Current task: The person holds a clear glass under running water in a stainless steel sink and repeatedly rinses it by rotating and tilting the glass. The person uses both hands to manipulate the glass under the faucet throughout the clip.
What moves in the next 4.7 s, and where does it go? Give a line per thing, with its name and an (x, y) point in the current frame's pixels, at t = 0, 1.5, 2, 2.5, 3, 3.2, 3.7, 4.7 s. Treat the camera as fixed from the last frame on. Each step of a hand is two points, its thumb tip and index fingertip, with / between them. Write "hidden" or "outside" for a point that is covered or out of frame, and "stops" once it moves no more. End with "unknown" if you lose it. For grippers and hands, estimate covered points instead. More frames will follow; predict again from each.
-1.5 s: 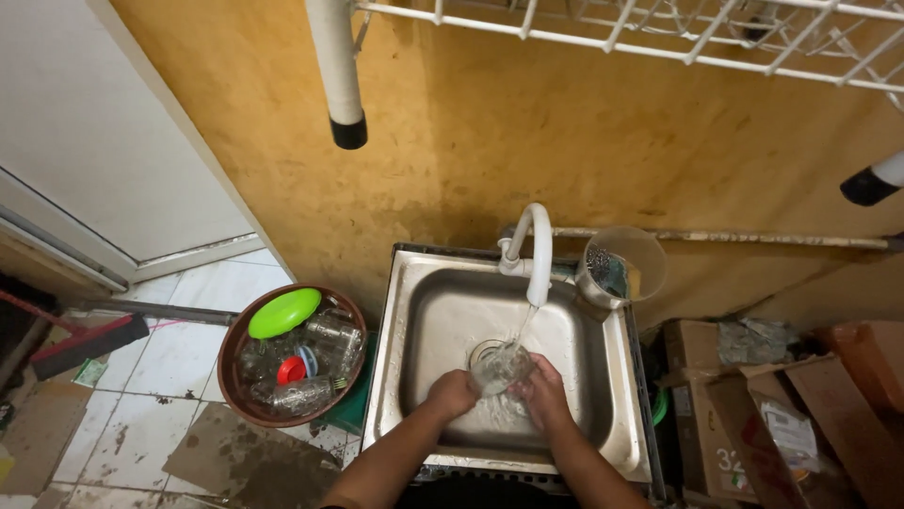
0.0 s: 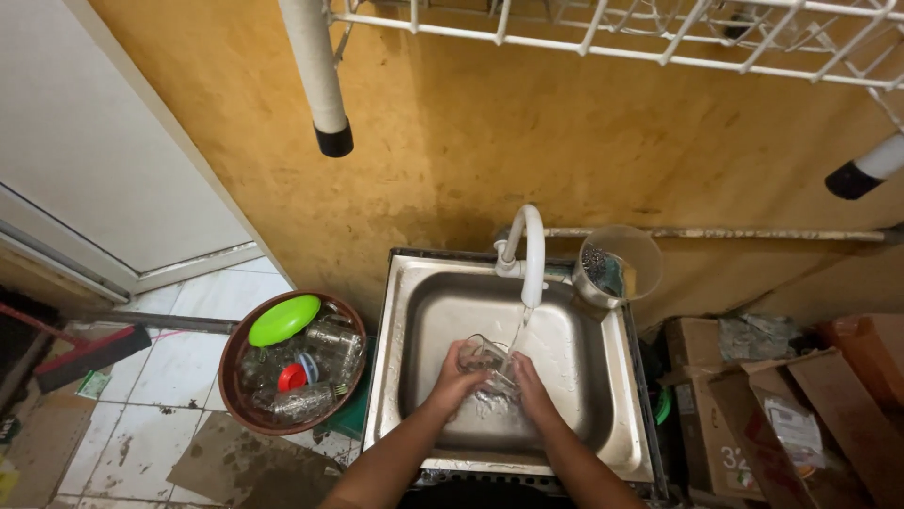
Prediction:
clear glass mug: (487, 363) (501, 367) (488, 362) (487, 364) (506, 365) (504, 368) (491, 375) (485, 359)
left hand: (491, 372)/(476, 348) (510, 395)/(492, 396) (503, 382)/(478, 347) (460, 353)/(479, 362) (486, 387)/(493, 410) (493, 404)/(489, 424) (497, 402)/(487, 349) (490, 365)/(465, 341)
right hand: (517, 360)/(510, 351) (515, 366)/(513, 374) (502, 375)/(503, 355) (517, 369)/(515, 353) (514, 365)/(521, 340) (499, 382)/(511, 343) (515, 365)/(504, 361) (489, 383)/(500, 356)

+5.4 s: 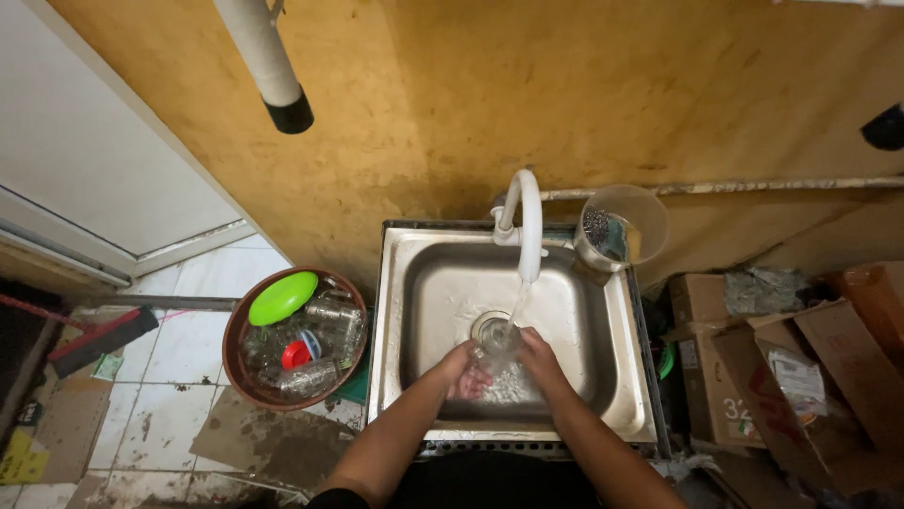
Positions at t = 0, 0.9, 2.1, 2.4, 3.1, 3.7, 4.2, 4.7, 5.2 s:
left hand: (480, 341)/(491, 366) (505, 348)/(480, 341) (461, 326)/(493, 365) (484, 347)/(469, 317) (465, 326)/(468, 326) (493, 344)/(498, 368) (509, 350)/(473, 318) (507, 345)/(486, 327) (508, 354)/(480, 324)
right hand: (513, 348)/(507, 328) (520, 334)/(511, 331) (499, 344)/(504, 323) (518, 334)/(506, 327) (506, 342)/(497, 320) (484, 356)/(497, 320) (525, 327)/(510, 321) (482, 361)/(499, 313) (476, 357)/(499, 323)

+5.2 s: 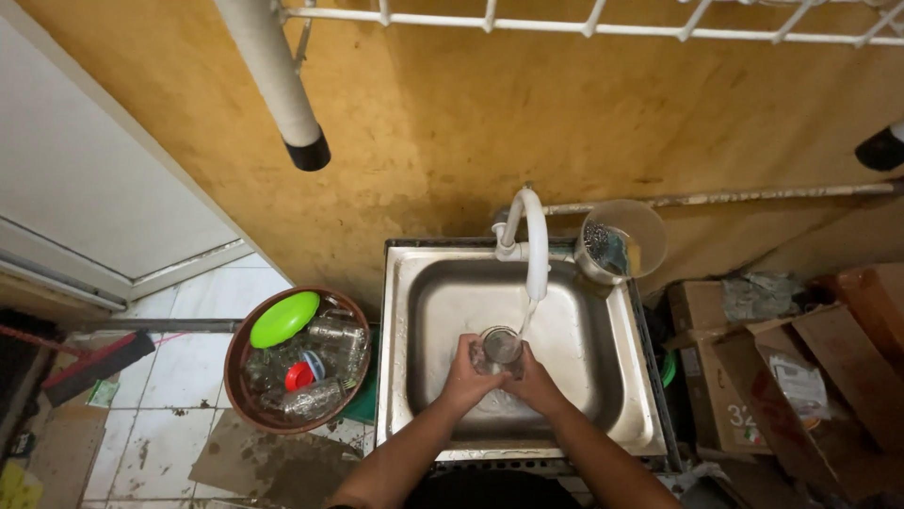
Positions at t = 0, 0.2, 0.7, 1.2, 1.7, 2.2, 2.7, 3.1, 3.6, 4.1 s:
left hand: (515, 373)/(486, 343) (513, 374)/(483, 346) (507, 380)/(478, 360) (504, 378)/(473, 364) (507, 382)/(478, 365) (504, 381)/(475, 364) (509, 379)/(487, 337) (511, 370)/(497, 338) (493, 336)/(484, 316) (485, 335)/(508, 352)
right hand: (484, 377)/(504, 340) (477, 380)/(507, 338) (482, 379)/(507, 338) (485, 380)/(504, 340) (485, 380)/(508, 335) (488, 382)/(500, 340) (487, 383)/(504, 336) (490, 383)/(496, 344) (495, 371)/(507, 338) (473, 374)/(483, 332)

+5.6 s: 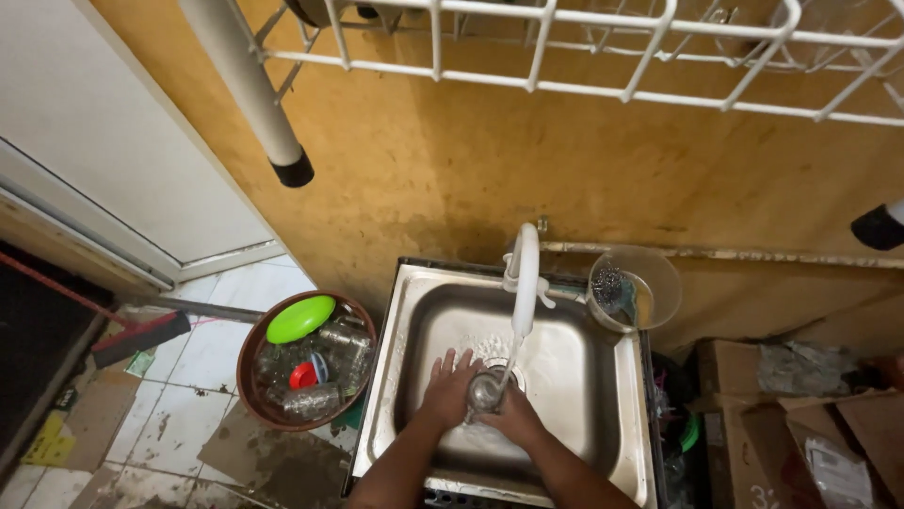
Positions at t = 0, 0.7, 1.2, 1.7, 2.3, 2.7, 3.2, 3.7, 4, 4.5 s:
clear glass mug: (486, 392) (481, 386) (489, 367) (487, 383) stops
left hand: (481, 400)/(482, 360) (473, 412)/(478, 359) (483, 384)/(454, 331) (480, 425)/(489, 370) (485, 420)/(473, 355) (487, 414)/(476, 354) (479, 412)/(478, 354) (479, 414)/(483, 354) (474, 410)/(482, 355) (472, 407)/(483, 354)
right hand: (471, 416)/(480, 371) (468, 409)/(473, 375) (486, 391)/(509, 362) (474, 403)/(499, 357) (476, 417)/(482, 376) (483, 412)/(486, 380) (483, 414)/(486, 382) (481, 414)/(484, 375) (483, 416)/(491, 378) (486, 420)/(491, 377)

